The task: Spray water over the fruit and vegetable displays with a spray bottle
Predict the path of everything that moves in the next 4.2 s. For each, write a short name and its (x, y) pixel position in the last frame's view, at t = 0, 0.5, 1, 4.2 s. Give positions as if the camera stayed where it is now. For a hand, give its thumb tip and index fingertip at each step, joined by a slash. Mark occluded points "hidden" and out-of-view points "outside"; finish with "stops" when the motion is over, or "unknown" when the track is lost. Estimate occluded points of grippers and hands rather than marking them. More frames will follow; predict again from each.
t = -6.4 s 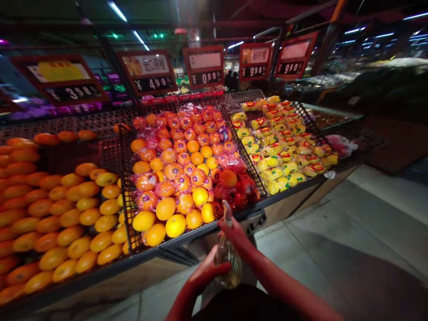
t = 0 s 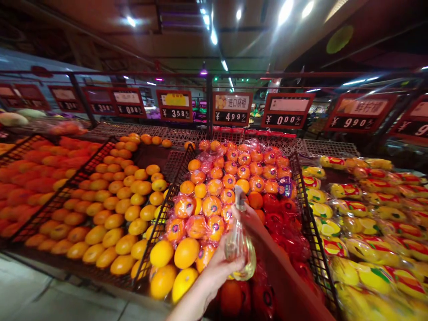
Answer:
clear yellowish spray bottle: (239, 241) (197, 229) (246, 218) (243, 170)
left hand: (247, 258)/(239, 232) (200, 235)/(195, 221) (252, 227)/(246, 212) (247, 175)/(245, 171)

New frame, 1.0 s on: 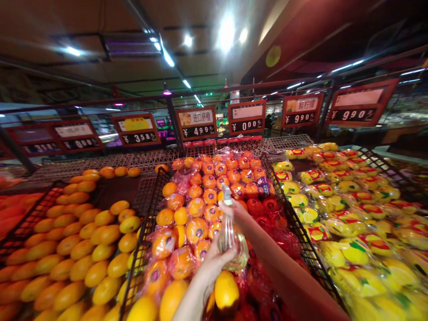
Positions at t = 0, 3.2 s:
clear yellowish spray bottle: (231, 236) (218, 184)
left hand: (238, 246)/(231, 229) (223, 189)/(222, 184)

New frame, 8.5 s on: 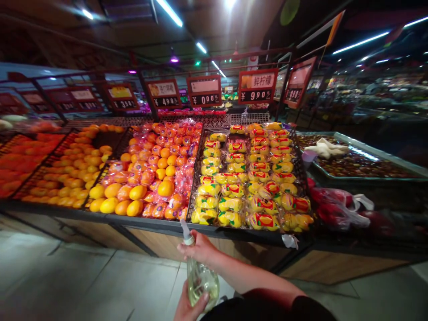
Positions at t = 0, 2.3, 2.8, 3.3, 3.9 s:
clear yellowish spray bottle: (199, 272) (220, 233) (284, 240) (296, 247) (230, 216)
left hand: (205, 291)/(201, 277) (224, 246)/(220, 239) (285, 259)/(277, 241) (297, 261)/(290, 245) (231, 226)/(229, 218)
right hand: (178, 247)/(188, 242) (203, 210)/(209, 209) (288, 210)/(284, 214) (300, 214)/(297, 214) (220, 192)/(223, 193)

